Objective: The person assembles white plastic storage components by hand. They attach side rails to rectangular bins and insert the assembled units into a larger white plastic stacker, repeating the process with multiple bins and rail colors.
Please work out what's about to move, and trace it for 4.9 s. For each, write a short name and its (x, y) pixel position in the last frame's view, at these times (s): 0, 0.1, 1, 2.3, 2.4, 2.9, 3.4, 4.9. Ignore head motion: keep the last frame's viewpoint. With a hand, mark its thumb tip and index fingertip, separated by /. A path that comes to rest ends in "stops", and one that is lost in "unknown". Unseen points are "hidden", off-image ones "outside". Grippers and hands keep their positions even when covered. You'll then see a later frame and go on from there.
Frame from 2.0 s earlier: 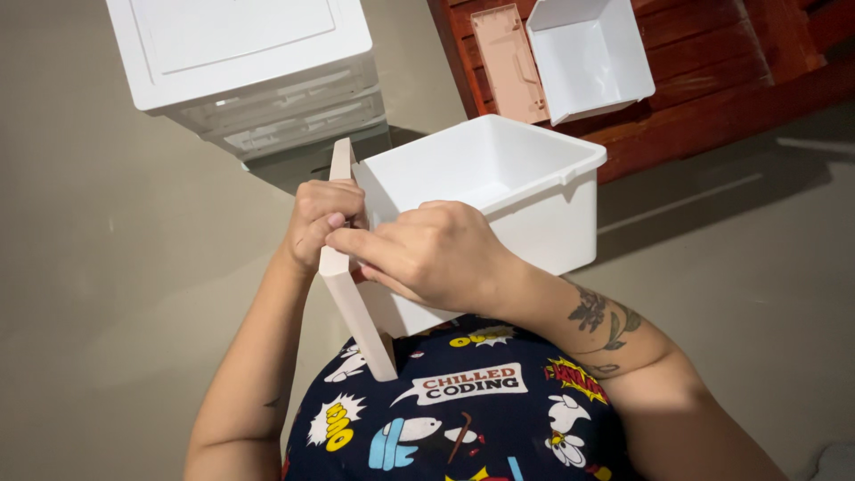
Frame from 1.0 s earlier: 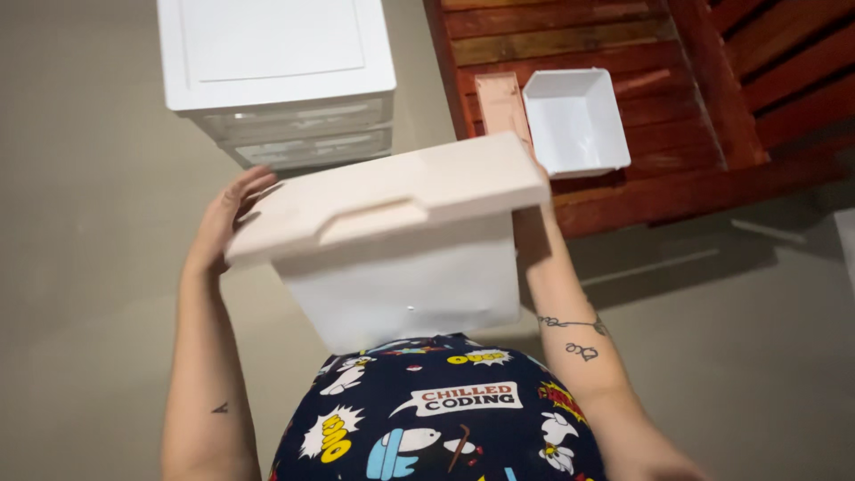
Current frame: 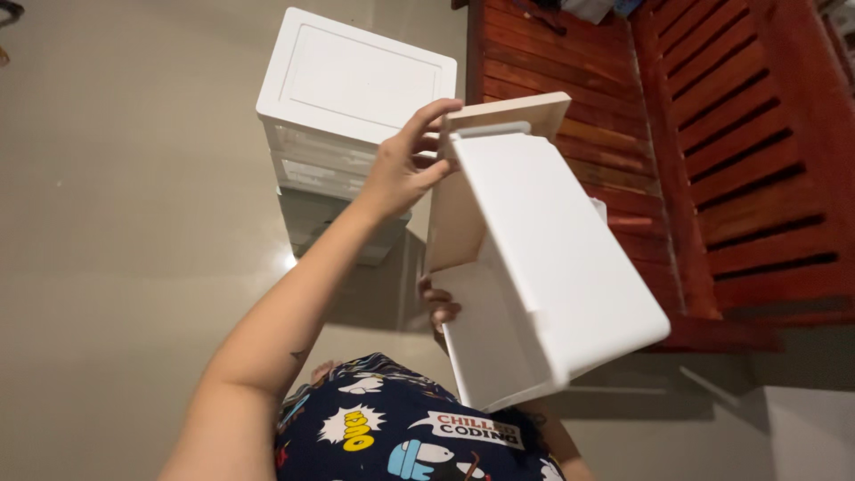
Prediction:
white plastic drawer bin: (534, 267) (538, 261) (548, 253) (579, 316) (578, 320) (578, 314) (554, 299) (445, 294)
beige drawer front panel: (470, 167) (472, 168) (474, 176) (523, 154) (520, 160) (515, 163) (495, 141) (502, 213)
left hand: (452, 165)/(454, 103) (460, 156)/(456, 105) (458, 157)/(452, 114) (471, 214)/(473, 158) (466, 219)/(467, 163) (476, 223)/(466, 168) (466, 214)/(453, 135) (420, 175)/(435, 148)
right hand: (523, 362)/(513, 359) (526, 381)/(515, 378) (517, 387)/(506, 384) (523, 305)/(510, 302) (524, 301)/(511, 297) (523, 291)/(510, 288) (532, 309)/(519, 306) (519, 235)/(503, 230)

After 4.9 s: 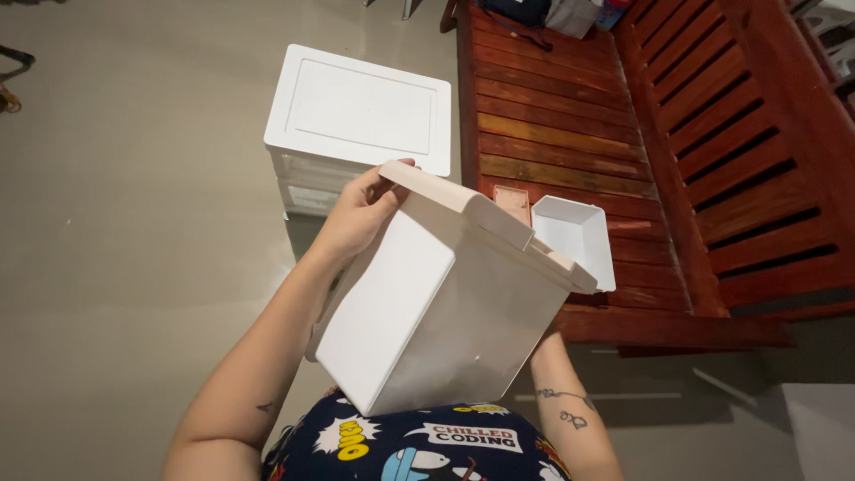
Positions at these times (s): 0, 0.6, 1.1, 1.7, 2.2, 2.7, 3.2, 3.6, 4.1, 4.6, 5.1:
white plastic drawer bin: (434, 307) (436, 313) (423, 316) (383, 303) (379, 301) (404, 279) (411, 303) (415, 306) (417, 307) (407, 314) (395, 318)
beige drawer front panel: (484, 224) (476, 225) (445, 227) (368, 227) (362, 228) (412, 176) (414, 203) (421, 216) (419, 217) (419, 223) (394, 215)
left hand: (399, 192)/(412, 166) (383, 200)/(396, 175) (331, 208)/(335, 184) (291, 223)/(300, 216) (287, 223)/(301, 218) (324, 217)/(331, 224) (301, 220)/(304, 197) (351, 221)/(326, 177) (346, 226)/(320, 190) (355, 241)/(327, 176) (459, 258)/(434, 224)
right hand: (504, 244)/(490, 241) (676, 260)/(671, 230) (621, 219)/(607, 213) (508, 217)/(497, 197) (479, 219)/(478, 200) (530, 226)/(537, 179) (511, 253)/(520, 219) (505, 253)/(511, 234) (505, 249)/(510, 229) (501, 254)/(501, 234) (488, 252)/(486, 223)

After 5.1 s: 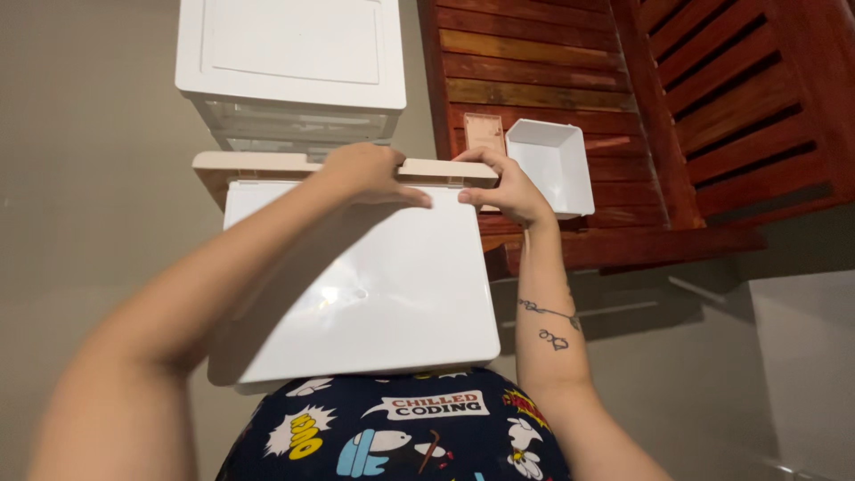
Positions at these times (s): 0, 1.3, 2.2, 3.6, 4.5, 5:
white plastic drawer bin: (363, 283) (370, 276) (399, 272) (356, 229) (345, 231) (337, 244)
beige drawer front panel: (347, 168) (364, 167) (397, 162) (350, 234) (354, 298) (349, 308)
left hand: (426, 211)/(397, 173) (408, 217)/(385, 175) (300, 186)/(279, 142) (219, 182)/(264, 208) (278, 279)/(271, 261) (269, 275)/(245, 242)
right hand: (457, 200)/(454, 167) (464, 193)/(476, 166) (352, 189)/(367, 156) (384, 232)/(370, 181) (399, 234)/(417, 203) (409, 235)/(412, 217)

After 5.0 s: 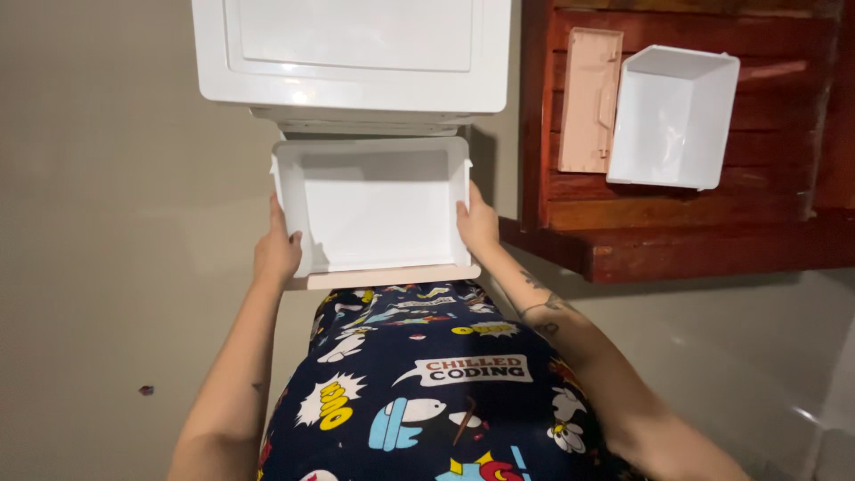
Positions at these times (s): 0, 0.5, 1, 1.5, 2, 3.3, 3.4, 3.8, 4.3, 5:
white plastic drawer bin: (374, 207) (376, 210) (381, 210) (383, 211) (388, 202) (385, 182) hidden hidden hidden hidden
beige drawer front panel: (382, 278) (383, 279) (383, 271) (383, 275) (387, 265) (385, 203) (385, 185) (373, 164) stops
left hand: (296, 236)/(268, 196) (300, 237)/(275, 203) (314, 236)/(289, 189) (314, 242)/(288, 195) (318, 231)/(293, 185) (247, 208)/(289, 205) (250, 200)/(292, 196) (261, 192)/(305, 178) (404, 191)/(425, 199) (465, 203)/(478, 209)
right hand: (460, 205)/(467, 180) (463, 211)/(468, 188) (467, 214)/(467, 189) (467, 214)/(471, 191) (473, 204)/(479, 184) (505, 191)/(472, 197) (505, 178)/(472, 187) (493, 171)/(457, 177) (493, 212)/(470, 208) (528, 189)/(538, 186)

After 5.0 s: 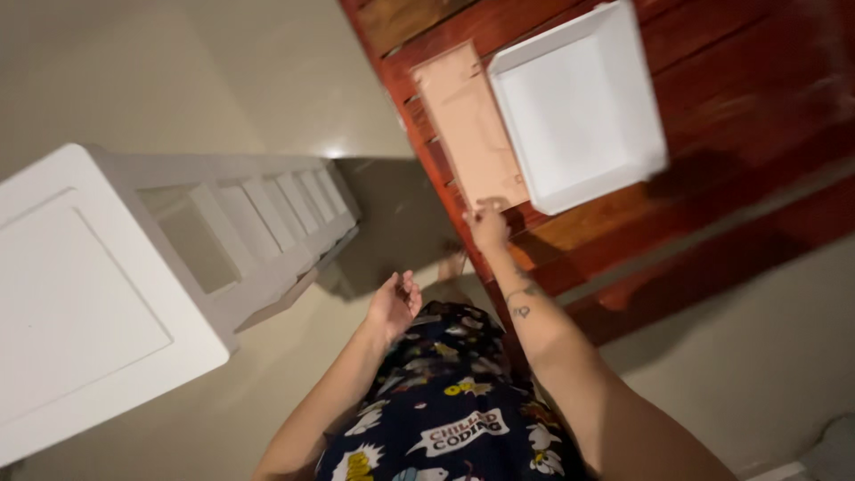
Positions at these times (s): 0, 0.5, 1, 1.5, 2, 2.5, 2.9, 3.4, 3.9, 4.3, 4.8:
white plastic drawer bin: (578, 110) (578, 110) (578, 110) (553, 102) (531, 106) (416, 417) (103, 470) (22, 402) (117, 428) (114, 400) (173, 397)
pink drawer front panel: (469, 131) (434, 118) (432, 167) (425, 203) (409, 290) (383, 444) outside (197, 403) (229, 402) (275, 403) outside
left hand: (395, 271)/(409, 273) (399, 246)/(413, 248) (409, 192)/(410, 197) (405, 237)/(384, 229) (380, 308)/(390, 298) (349, 437)/(360, 432) outside (215, 418)/(175, 430) outside/(90, 466) (103, 372)/(121, 331) (232, 473)/(206, 476)
right hand: (464, 209)/(477, 197) (446, 206)/(449, 193) (478, 244)/(472, 239) (536, 191)/(550, 183) (570, 210)/(581, 197) (594, 359)/(605, 341) (452, 349)/(459, 328) (358, 318)/(348, 294) (394, 361)/(400, 335) (409, 342)/(412, 339) (435, 386)/(450, 381)

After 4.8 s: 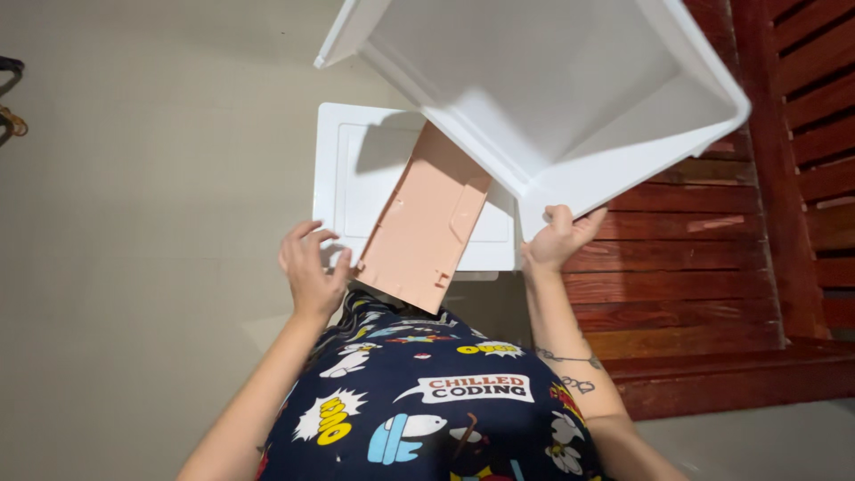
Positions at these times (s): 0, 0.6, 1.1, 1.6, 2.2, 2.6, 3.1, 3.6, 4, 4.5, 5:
white plastic drawer bin: (534, 87) (524, 87) (472, 99) (404, 114) (386, 127) (395, 137) (388, 162) (383, 160) (399, 162) (431, 149) (498, 145)
pink drawer front panel: (425, 218) (411, 189) (386, 191) (382, 206) (382, 206) (382, 206) (385, 218) (387, 230) (384, 227) (400, 219) (373, 240)
left hand: (348, 252)/(336, 239) (421, 239)/(417, 230) (424, 225)/(423, 199) (230, 190)/(254, 173) (259, 203)/(256, 199) (267, 214)/(262, 209) (300, 239)/(270, 204) (301, 231)/(267, 204) (303, 232)/(274, 205) (308, 238)/(289, 222) (388, 267)/(372, 234)
right hand: (556, 208)/(579, 189) (544, 211)/(564, 192) (532, 211)/(548, 194) (501, 205)/(515, 193) (507, 222)/(515, 216) (506, 218)/(508, 216) (509, 231)/(516, 222) (501, 240)/(507, 230) (492, 244)/(505, 235) (504, 228)/(525, 214) (388, 281)/(391, 257)

